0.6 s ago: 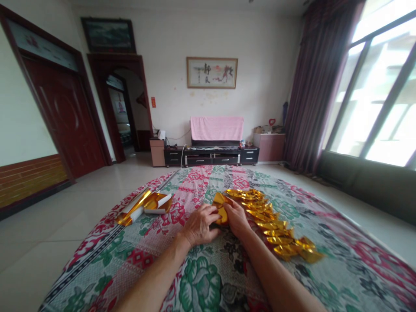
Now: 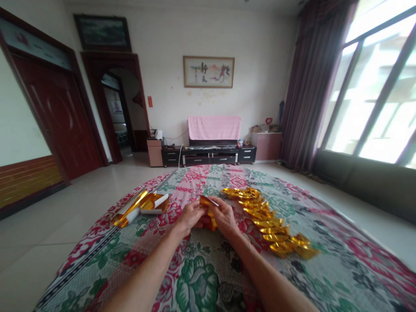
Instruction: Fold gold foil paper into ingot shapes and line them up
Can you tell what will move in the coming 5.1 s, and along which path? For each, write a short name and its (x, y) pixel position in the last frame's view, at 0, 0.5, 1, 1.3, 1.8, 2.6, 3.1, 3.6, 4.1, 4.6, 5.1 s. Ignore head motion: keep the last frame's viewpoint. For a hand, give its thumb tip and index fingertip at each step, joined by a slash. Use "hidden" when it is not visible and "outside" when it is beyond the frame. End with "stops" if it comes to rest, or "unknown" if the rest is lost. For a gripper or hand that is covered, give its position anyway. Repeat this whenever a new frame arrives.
gold foil sheet with white back: (207, 211) (205, 205) (209, 210) (215, 219) (217, 213) (217, 210) (217, 207) (215, 209) (209, 208) stops
left hand: (210, 208)/(209, 203) (203, 204)/(204, 197) (201, 211)/(208, 202) (205, 215)/(218, 211) (210, 222)/(221, 217) (217, 220)/(222, 212) (213, 208)/(215, 208) (211, 207)/(212, 206) (208, 205)/(205, 199) (205, 203)/(205, 204) (205, 203)/(204, 205)
right hand: (211, 204)/(207, 200) (211, 205)/(215, 192) (220, 199)/(211, 197) (216, 203)/(211, 198) (220, 207)/(224, 193) (221, 204)/(220, 192) (220, 204)/(219, 194) (219, 205)/(216, 195) (215, 205)/(214, 198) (217, 203)/(214, 198) (218, 202)/(215, 199)

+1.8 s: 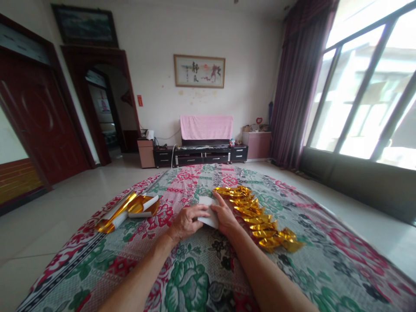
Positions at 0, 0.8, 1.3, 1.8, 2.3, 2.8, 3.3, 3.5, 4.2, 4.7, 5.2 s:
gold foil sheet with white back: (208, 212) (208, 210) (208, 207) (206, 209) (200, 208) stops
left hand: (201, 222)/(211, 216) (207, 220)/(212, 211) (204, 208)/(206, 207) (202, 207)/(203, 206) (199, 205)/(196, 199) (196, 204)/(196, 204) stops
right hand: (211, 206)/(215, 192) (212, 203)/(211, 192) (211, 203)/(210, 193) (209, 204)/(206, 195) (206, 205)/(205, 197) stops

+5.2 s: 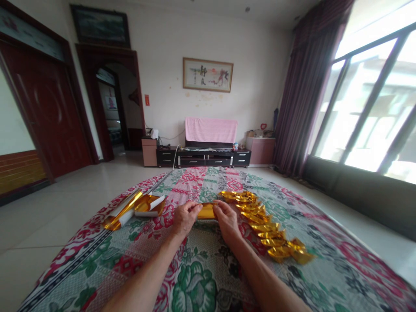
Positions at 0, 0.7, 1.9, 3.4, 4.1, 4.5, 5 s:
left hand: (200, 205)/(200, 208) (197, 212)/(197, 215) (200, 206)/(198, 207) (202, 217)/(202, 210) (195, 214)/(202, 212) (203, 217)/(201, 210) (198, 216)/(199, 208)
right hand: (214, 205)/(212, 202) (214, 213)/(210, 212) (215, 208)/(213, 210) (213, 214)/(211, 214) (217, 216)/(212, 216) (213, 215)/(213, 214) (214, 216)/(214, 211)

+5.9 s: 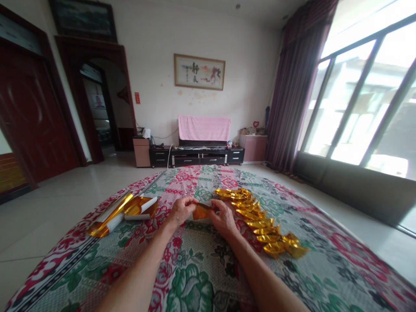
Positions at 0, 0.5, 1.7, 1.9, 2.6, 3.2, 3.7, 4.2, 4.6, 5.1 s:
gold foil sheet with white back: (202, 211) (204, 206) (205, 201) (204, 202) (207, 200) (206, 201) (206, 202) (203, 205) (204, 212) (204, 213)
left hand: (197, 205)/(199, 203) (201, 204)/(201, 200) (202, 201)/(203, 201) (200, 200)/(201, 201) (201, 200)/(204, 201) (201, 200)/(202, 199) (200, 200)/(199, 191) (199, 203)/(200, 194) (197, 211)/(202, 210) (198, 211)/(202, 212)
right hand: (212, 210)/(208, 206) (212, 204)/(209, 204) (211, 201)/(209, 200) (210, 201)/(208, 199) (213, 199)/(210, 196) (213, 200)/(210, 197) (212, 200)/(211, 198) (211, 203)/(208, 202) (211, 210)/(208, 211) (211, 210)/(208, 210)

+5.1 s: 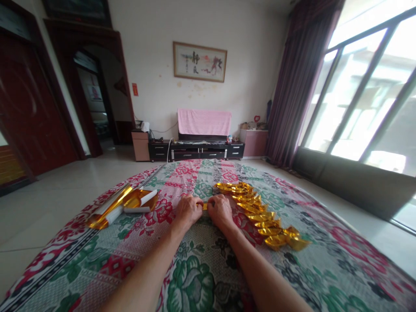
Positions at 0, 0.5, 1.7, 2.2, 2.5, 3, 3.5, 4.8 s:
gold foil sheet with white back: (205, 206) (204, 206) (200, 207) (202, 207) (203, 207) (202, 205) (204, 200) (208, 197)
left hand: (199, 204)/(202, 205) (199, 204)/(202, 204) (194, 207)/(201, 204) (193, 207)/(202, 205) (190, 208)/(202, 204) (191, 208)/(201, 200) (189, 204)/(200, 195) (206, 200)/(208, 202)
right hand: (211, 203)/(209, 203) (209, 203)/(206, 204) (202, 205)/(206, 207) (211, 206)/(206, 206) (213, 206)/(206, 207) (210, 206)/(208, 202) (214, 201)/(210, 198) (212, 197)/(206, 194)

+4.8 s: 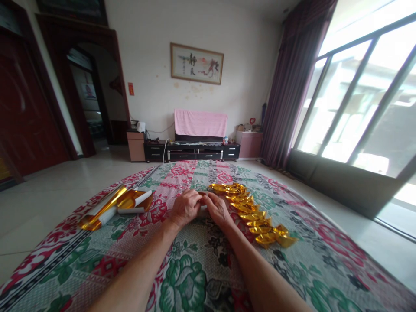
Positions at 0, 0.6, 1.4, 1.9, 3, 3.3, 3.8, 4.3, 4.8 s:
left hand: (200, 201)/(202, 202) (199, 202)/(202, 198) (200, 203)/(201, 205) (200, 202)/(202, 202) (198, 202)/(200, 198) (200, 201)/(198, 193) stops
right hand: (205, 197)/(200, 195) (211, 197)/(208, 190) (208, 198)/(206, 192) (206, 200)/(206, 191) (205, 202)/(205, 191) (204, 201)/(200, 195) (203, 201)/(199, 196) stops

